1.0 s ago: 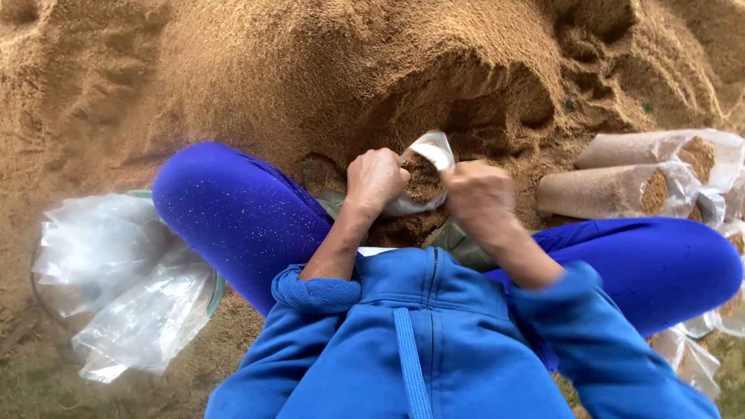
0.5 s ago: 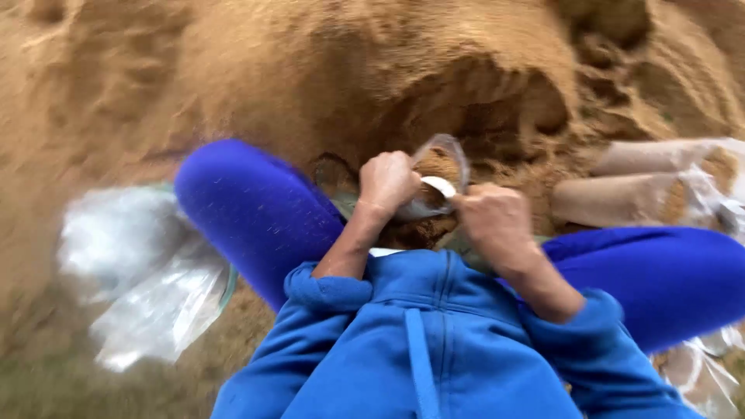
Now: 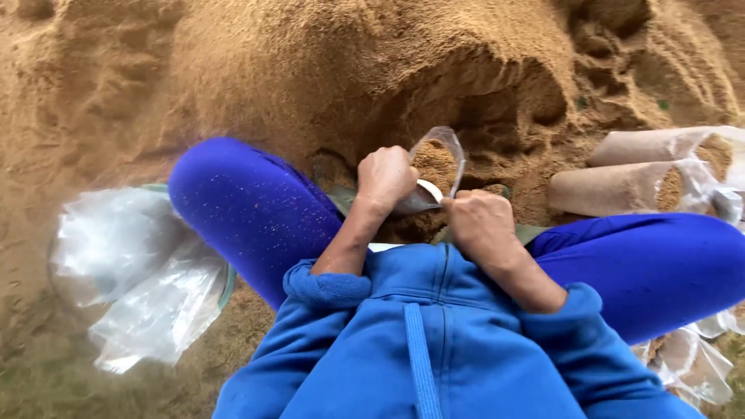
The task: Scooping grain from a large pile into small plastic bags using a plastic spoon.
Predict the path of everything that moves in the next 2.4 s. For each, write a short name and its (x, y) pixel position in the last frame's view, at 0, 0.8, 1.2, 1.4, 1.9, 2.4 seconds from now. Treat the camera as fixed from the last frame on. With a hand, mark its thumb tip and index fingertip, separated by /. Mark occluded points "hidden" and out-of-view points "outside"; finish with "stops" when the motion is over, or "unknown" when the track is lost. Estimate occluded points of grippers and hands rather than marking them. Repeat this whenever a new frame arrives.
white plastic spoon: (431, 192) (459, 170) (472, 146) (443, 135) (442, 140) (435, 143)
right hand: (458, 216)/(458, 223) (486, 204)/(478, 198) (497, 195)/(500, 188) (466, 164)/(472, 163) (464, 179)/(468, 183) (459, 176)/(465, 185)

